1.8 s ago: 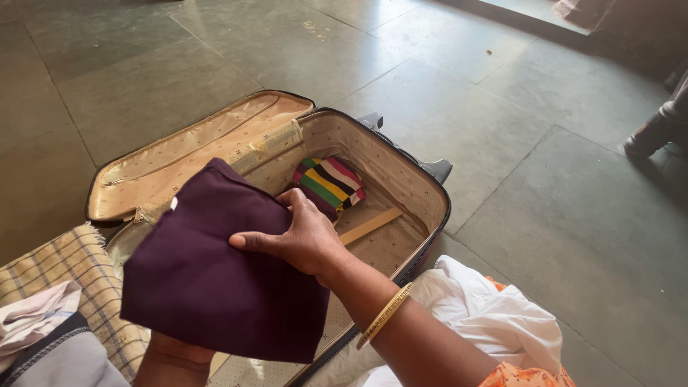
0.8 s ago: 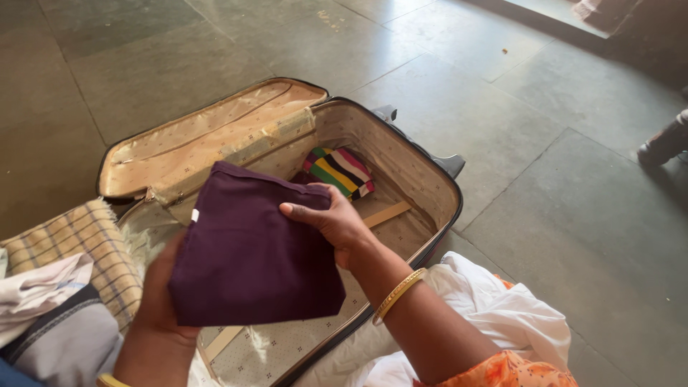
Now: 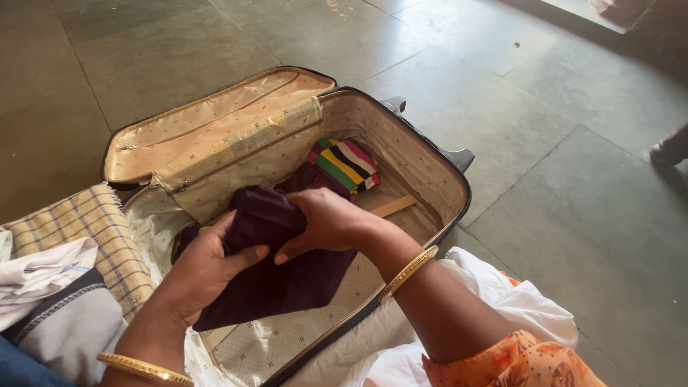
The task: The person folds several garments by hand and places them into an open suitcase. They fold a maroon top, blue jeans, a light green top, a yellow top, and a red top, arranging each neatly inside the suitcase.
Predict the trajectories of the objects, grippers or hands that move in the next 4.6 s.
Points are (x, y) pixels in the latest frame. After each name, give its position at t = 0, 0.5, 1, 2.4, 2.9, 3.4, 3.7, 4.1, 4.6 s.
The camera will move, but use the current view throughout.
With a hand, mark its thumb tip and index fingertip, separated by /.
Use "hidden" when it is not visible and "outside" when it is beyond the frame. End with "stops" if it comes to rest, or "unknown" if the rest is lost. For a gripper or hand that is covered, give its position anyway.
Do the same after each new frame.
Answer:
maroon top: (274, 258) (274, 230) (290, 187) (298, 193) (288, 187) stops
left hand: (269, 247)/(272, 217) (241, 213)/(180, 189) (255, 217)/(230, 225) (287, 200)/(254, 198) (308, 198)/(292, 179) (307, 196)/(293, 179) (310, 193)/(300, 174) (308, 200)/(297, 180) (305, 213)/(293, 190)
right hand: (283, 262)/(283, 212) (291, 210)/(292, 203) (324, 180)/(308, 190) (332, 188)/(346, 165) (314, 205)/(301, 179) (310, 209)/(303, 180) (308, 204)/(309, 175) (309, 212)/(308, 176) (312, 221)/(309, 176)

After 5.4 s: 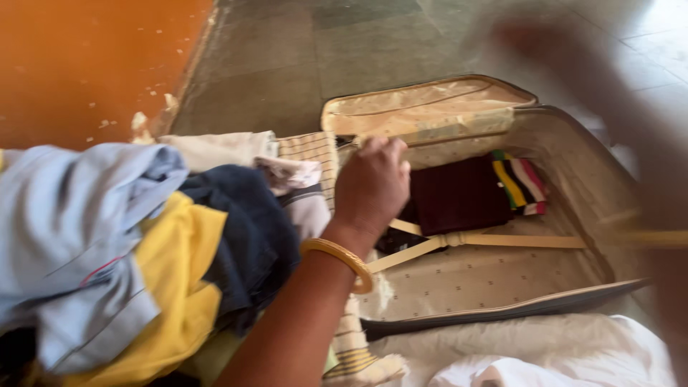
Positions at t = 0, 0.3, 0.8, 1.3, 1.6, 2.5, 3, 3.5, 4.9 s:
blue jeans: (245, 239) (245, 239) (245, 239) (245, 239) (245, 239) (263, 224) (220, 146) (370, 147) (434, 207)
left hand: (405, 161)/(400, 146) (312, 122)/(305, 108) (286, 143)/(278, 129) (279, 146)/(271, 131) (251, 154)/(245, 137) (208, 169)/(209, 166) (209, 180)/(199, 184) (272, 185)/(253, 166) (393, 162)/(409, 158)
right hand: (433, 183)/(427, 168) (421, 173)/(417, 156) (429, 170)/(426, 156) (408, 168)/(408, 153) (332, 143)/(330, 127) (243, 152)/(241, 152) (273, 46)/(256, 47) (450, 12)/(413, 14) (457, 208)/(479, 181)

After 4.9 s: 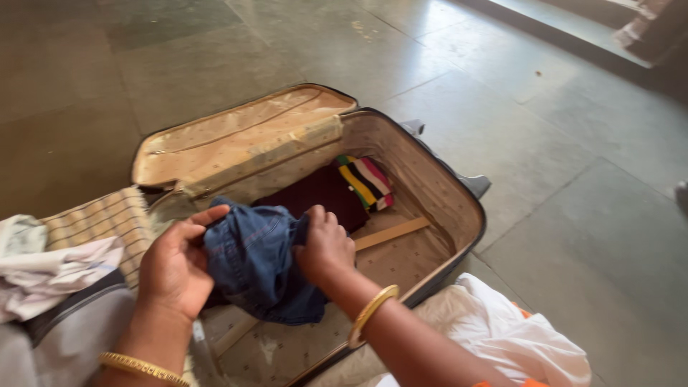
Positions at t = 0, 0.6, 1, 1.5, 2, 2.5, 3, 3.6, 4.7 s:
blue jeans: (261, 261) (293, 292) (299, 294) (291, 299) (288, 294) (290, 301) (288, 304) (282, 300) (238, 234)
left hand: (198, 222)/(219, 212) (263, 257)/(266, 254) (249, 247)/(264, 245) (262, 239)/(264, 223) (281, 257)/(280, 247) (283, 260)/(288, 249) (260, 246)/(265, 219) (262, 251)/(243, 233) (187, 209)/(147, 210)
right hand: (295, 247)/(311, 213) (272, 269)/(259, 220) (268, 257)/(285, 232) (294, 236)/(297, 222) (303, 226)/(304, 210) (286, 250)/(280, 214) (291, 260)/(279, 249) (290, 252)/(286, 235) (278, 198)/(265, 164)

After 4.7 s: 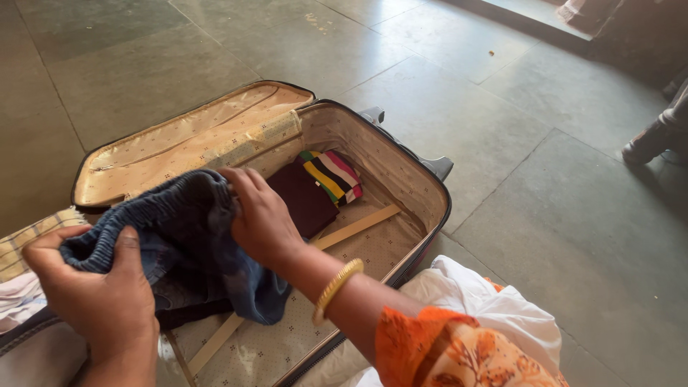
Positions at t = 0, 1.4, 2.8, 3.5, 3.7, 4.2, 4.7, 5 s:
blue jeans: (193, 247) (215, 250) (226, 226) (211, 229) (192, 234) (144, 242) (169, 229) (156, 231)
left hand: (133, 227)/(83, 233) (168, 231)/(157, 219) (127, 246)/(154, 182) (198, 228)/(159, 181) (157, 226)/(141, 189) (91, 231)/(87, 192) (174, 231)/(131, 178) (168, 226)/(106, 193)
right hand: (235, 205)/(217, 171) (224, 200)/(234, 176) (151, 234)/(194, 153) (175, 199)/(187, 145) (158, 204)/(166, 146) (129, 210)/(131, 141) (170, 206)/(176, 137) (174, 224)/(156, 160)

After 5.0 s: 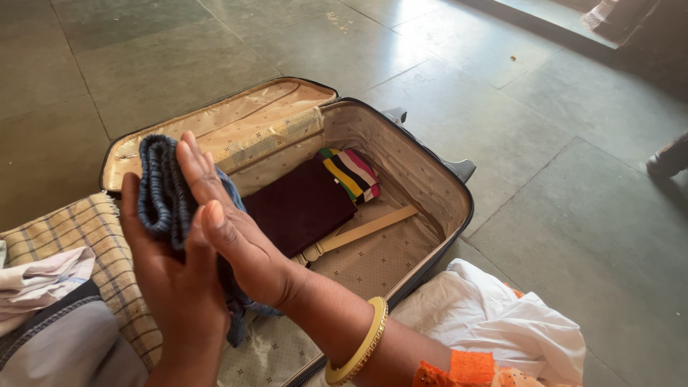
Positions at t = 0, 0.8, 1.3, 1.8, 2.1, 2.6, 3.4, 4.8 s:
blue jeans: (188, 215) (171, 216) (186, 215) (195, 217) (191, 214) (229, 219) (239, 213) (237, 211)
left hand: (199, 210)/(139, 175) (86, 214)/(113, 193) (104, 207)/(150, 172) (74, 212)/(130, 172) (92, 214)/(128, 188) (193, 217)/(175, 195) (200, 232)/(208, 212) (210, 233)/(194, 191)
right hand: (212, 207)/(190, 145) (202, 340)/(236, 189) (187, 300)/(230, 195) (224, 255)/(242, 195) (238, 227)/(245, 178) (228, 232)/(245, 161) (204, 299)/(211, 179) (279, 181)/(251, 173)

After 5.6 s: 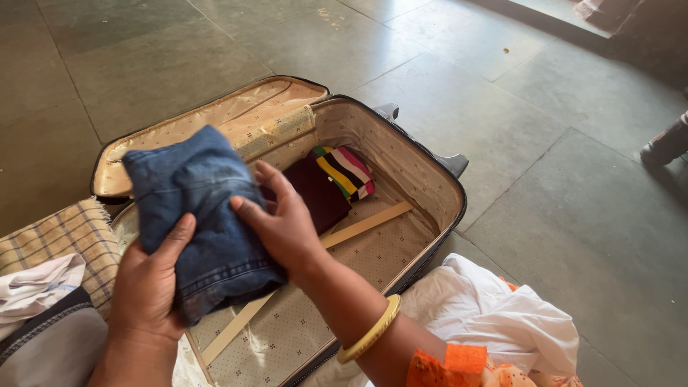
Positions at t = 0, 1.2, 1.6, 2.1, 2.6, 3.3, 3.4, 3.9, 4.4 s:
blue jeans: (204, 220) (246, 213) (241, 213) (257, 200) (254, 202) (254, 203) (257, 202) (248, 200) (230, 223)
left hand: (185, 218)/(190, 208) (194, 222)/(182, 213) (211, 229)/(180, 216) (269, 252)/(245, 225) (264, 245)/(234, 229) (255, 232)/(245, 230) (261, 236)/(249, 230) (234, 244)/(224, 209) (209, 238)/(181, 203)
right hand: (228, 199)/(253, 164) (276, 196)/(263, 198) (248, 218)/(254, 202) (275, 209)/(270, 201) (279, 214)/(261, 206) (273, 223)/(261, 213) (279, 220)/(260, 214) (281, 220)/(268, 202) (249, 243)/(274, 207)

